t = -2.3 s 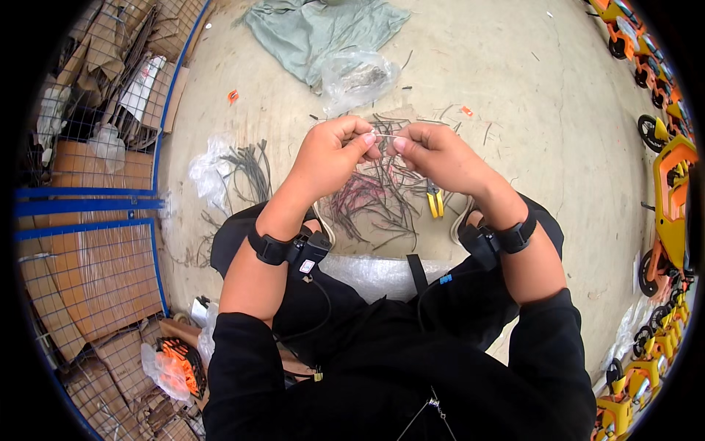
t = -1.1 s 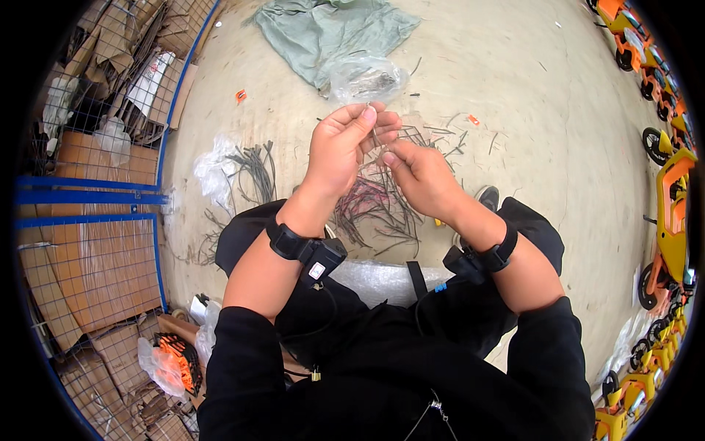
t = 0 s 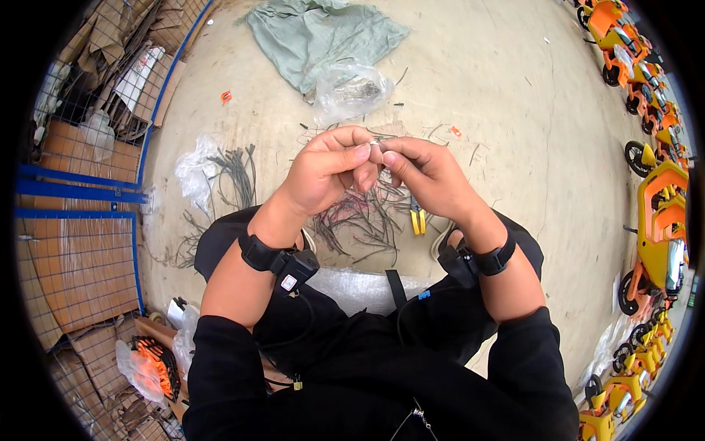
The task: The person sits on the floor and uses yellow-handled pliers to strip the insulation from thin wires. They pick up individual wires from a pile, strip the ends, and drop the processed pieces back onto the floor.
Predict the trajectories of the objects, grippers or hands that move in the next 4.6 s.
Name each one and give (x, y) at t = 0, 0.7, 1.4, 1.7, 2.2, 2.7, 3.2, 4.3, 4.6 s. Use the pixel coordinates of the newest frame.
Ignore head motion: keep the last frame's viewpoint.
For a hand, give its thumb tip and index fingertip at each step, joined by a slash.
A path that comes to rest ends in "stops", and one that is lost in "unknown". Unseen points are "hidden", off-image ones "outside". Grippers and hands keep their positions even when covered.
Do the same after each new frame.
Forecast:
thin silver wire strands: (377, 144) (377, 150) (379, 136) (379, 135) (380, 124) (381, 122) (387, 138) (383, 122) (381, 114)
left hand: (363, 144)/(375, 154) (359, 146)/(374, 153) (360, 134)/(379, 137) (361, 136)/(379, 134) (354, 127)/(367, 128) (352, 120)/(367, 120) (373, 144)/(371, 134) (364, 123)/(375, 128) (359, 122)/(373, 125)
right hand: (385, 159)/(372, 151) (379, 169)/(369, 168) (387, 153)/(388, 154) (385, 147)/(387, 140) (400, 131)/(388, 141) (405, 132)/(378, 135) (400, 144)/(395, 136) (400, 131)/(390, 137) (401, 126)/(383, 134)

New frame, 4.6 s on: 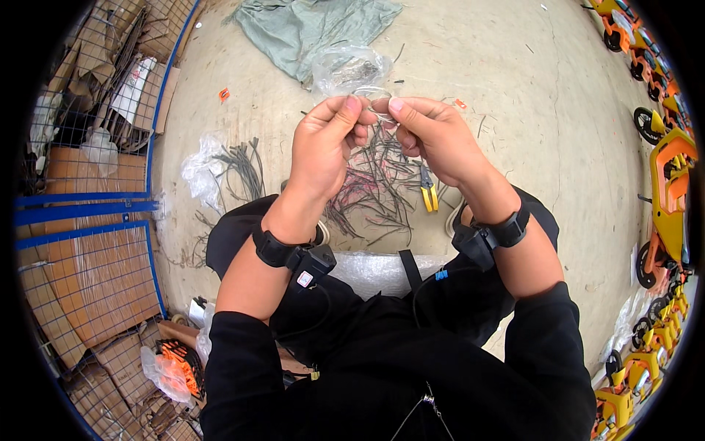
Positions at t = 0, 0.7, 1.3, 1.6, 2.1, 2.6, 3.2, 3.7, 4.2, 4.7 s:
thin silver wire strands: (373, 90) (376, 76) (384, 78) (389, 82) (389, 96) (387, 107) (379, 117) (384, 120) (380, 109) (386, 119)
left hand: (351, 101)/(366, 103) (355, 101)/(368, 102) (362, 107)/(376, 111) (371, 109)/(383, 117) (388, 123)/(387, 132) (394, 141)/(384, 152) (378, 138)/(375, 133) (375, 124)/(378, 121) (359, 107)/(361, 98) (370, 122)/(380, 109)
right hand: (395, 100)/(378, 111) (430, 77)/(404, 86) (397, 99)/(381, 99) (401, 97)/(386, 108) (392, 106)/(394, 117) (387, 115)/(399, 122) (382, 122)/(396, 128) (384, 129)/(401, 135) (400, 100)/(399, 120) (396, 121)/(385, 133)

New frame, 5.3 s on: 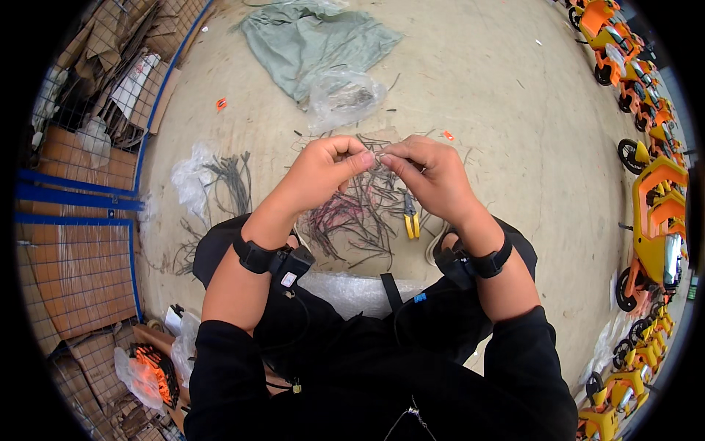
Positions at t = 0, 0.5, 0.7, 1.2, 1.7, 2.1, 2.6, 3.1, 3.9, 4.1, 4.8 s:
thin silver wire strands: (378, 155) (383, 145) (377, 139) (387, 170) (381, 140) (392, 168) (389, 166) (360, 148) (369, 172) (369, 161) (380, 151)
left hand: (369, 160)/(368, 165) (377, 152)/(373, 151) (368, 138)/(372, 151) (378, 155)/(367, 175) (370, 150)/(367, 159) (366, 177)/(365, 172) (368, 173)/(367, 169) (347, 136)/(344, 153) (358, 161)/(356, 181) (360, 152)/(367, 171) (371, 145)/(374, 177)
right hand: (389, 163)/(387, 155) (396, 150)/(395, 141) (395, 148)/(394, 137) (400, 151)/(392, 142) (423, 111)/(399, 126) (403, 147)/(385, 171) (400, 157)/(388, 169) (393, 168)/(375, 150) (380, 178)/(377, 172) (381, 173)/(379, 162) (381, 151)/(370, 154)

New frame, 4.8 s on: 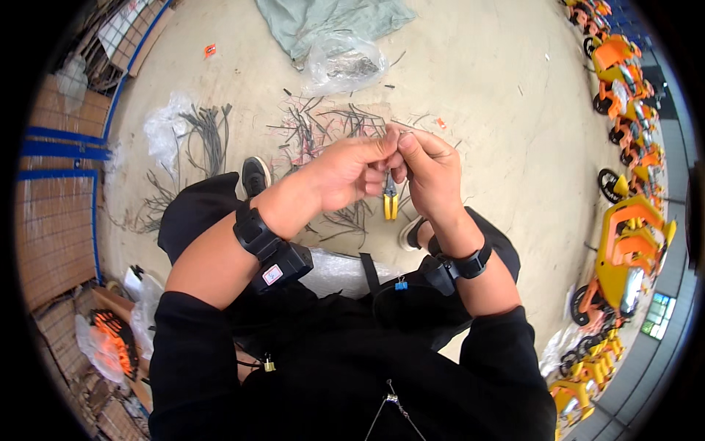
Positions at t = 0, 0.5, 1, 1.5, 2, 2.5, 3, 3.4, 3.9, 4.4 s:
thin silver wire strands: (400, 133) (371, 87) hidden hidden hidden hidden hidden hidden hidden hidden
thin red wire: hidden hidden hidden hidden hidden (360, 160) (384, 143) (348, 156) (328, 146) (349, 146)
left hand: (393, 125)/(388, 160) (345, 136)/(365, 168) (337, 176)/(335, 192) (326, 196)/(331, 194) (320, 203)/(322, 198) (292, 182)/(292, 165) (362, 157)/(365, 153) (332, 164)/(327, 172) (319, 157)/(322, 165) (331, 157)/(336, 164)
right hand: (402, 134)/(387, 134) (376, 79)/(367, 92) (398, 188)/(398, 199) (383, 205)/(397, 204) (337, 191)/(341, 185) (358, 159)/(362, 165) (409, 117)/(396, 112) (444, 143)/(437, 141) (379, 208)/(396, 202) (383, 203)/(385, 205)

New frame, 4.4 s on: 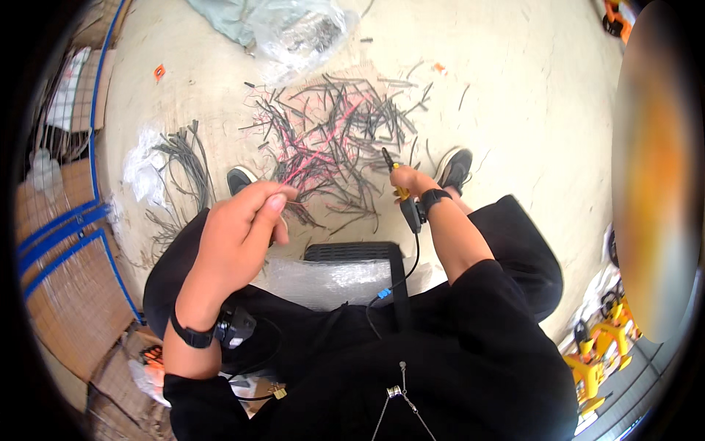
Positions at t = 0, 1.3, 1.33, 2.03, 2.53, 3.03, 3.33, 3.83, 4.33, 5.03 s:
yellow-handled wire stripping pliers: (395, 174) (450, 221) (451, 221) (440, 225) (403, 242) (392, 252) (393, 246) (407, 229) (378, 232) (387, 247)
thin red wire: (300, 171) (385, 158) (386, 158) (384, 142) (364, 149) (357, 166) (347, 157) (308, 140) (326, 139) (329, 150)
left hand: (277, 198)/(291, 198) (335, 214)/(353, 195) (335, 214)/(353, 195) (346, 201)/(347, 173) (338, 187)/(339, 185) (334, 187)/(343, 190) (314, 176)/(334, 183) (292, 152)/(319, 150) (357, 195)/(365, 204) (307, 182)/(319, 186)
right hand: (390, 180)/(394, 180) (457, 234)/(422, 168) (457, 233)/(423, 169) (452, 209)/(431, 158) (435, 227)/(400, 173) (412, 266)/(370, 212) (412, 244)/(384, 186) (417, 210)/(420, 135) (379, 246)/(389, 174) (403, 223)/(364, 187)

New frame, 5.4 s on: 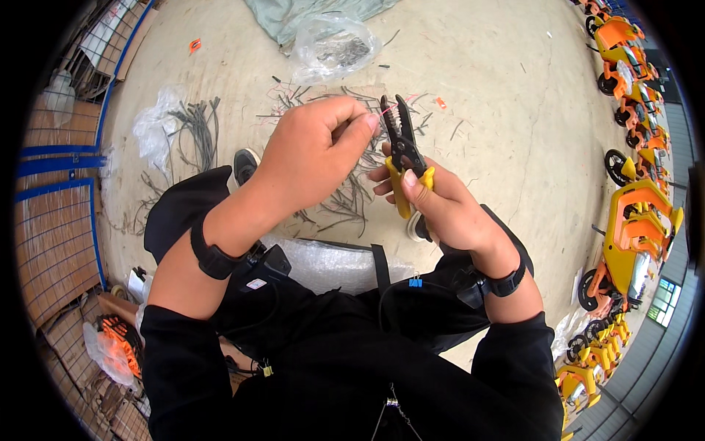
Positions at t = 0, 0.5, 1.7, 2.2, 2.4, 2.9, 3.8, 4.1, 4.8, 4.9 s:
yellow-handled wire stripping pliers: (405, 155) (406, 162) (418, 154) (416, 149) (420, 153) (429, 171) (516, 122) (450, 138) (417, 158) (415, 159)
thin red wire: (389, 109) (388, 113) (389, 103) (389, 103) (389, 103) (400, 117) (347, 87) (378, 91) (392, 115) (391, 116)
left hand: (369, 124)/(365, 132) (371, 123)/(366, 133) (376, 106)/(383, 124) unknown
right hand: (403, 172)/(382, 176) (402, 177)/(385, 163) (411, 173)/(389, 152) (409, 167)/(385, 147) (416, 175)/(383, 155) (432, 189)/(386, 171) (514, 123)/(492, 105) (456, 154)/(419, 127) (414, 176)/(397, 164) (413, 177)/(399, 160)

